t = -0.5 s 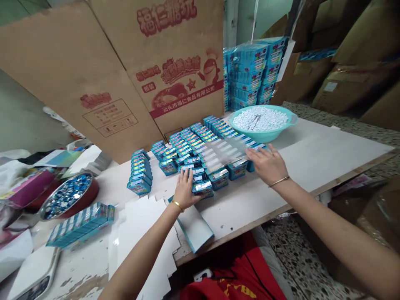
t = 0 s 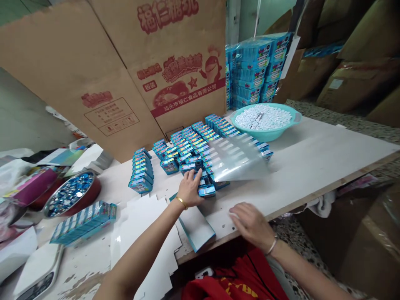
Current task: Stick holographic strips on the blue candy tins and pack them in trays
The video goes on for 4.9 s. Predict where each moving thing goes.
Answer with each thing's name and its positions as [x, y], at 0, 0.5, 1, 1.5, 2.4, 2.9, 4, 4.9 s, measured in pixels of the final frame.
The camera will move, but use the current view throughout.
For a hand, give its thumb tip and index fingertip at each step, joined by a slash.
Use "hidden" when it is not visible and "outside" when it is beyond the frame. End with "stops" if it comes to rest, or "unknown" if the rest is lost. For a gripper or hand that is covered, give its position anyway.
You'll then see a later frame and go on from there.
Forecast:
blue cardboard tray: [194, 224] [192, 222] [192, 225] [190, 221] [189, 211] [189, 211] [189, 209] [181, 202]
translucent sheet of holographic strips: [238, 158] [238, 158] [238, 158] [238, 158] [235, 155] [245, 143] [240, 158] [233, 154]
bunch of blue candy tins: [204, 184] [187, 186] [186, 206] [184, 194] [179, 185] stops
bunch of blue candy tins: [219, 178] [219, 178] [219, 178] [219, 178] [219, 178] [222, 170] [191, 214] [180, 207]
left hand: [203, 197]/[202, 169] [193, 198]/[171, 168] [188, 224]/[186, 189] [186, 211]/[184, 186] [215, 193]/[206, 166] [225, 182]/[218, 161] [191, 232]/[188, 197] [217, 224]/[214, 195]
right hand: [232, 214]/[227, 210] [205, 223]/[199, 200] [206, 224]/[200, 199] [205, 226]/[201, 200] [241, 180]/[229, 162] [241, 154]/[235, 150] [208, 223]/[200, 205] [231, 156]/[228, 154]

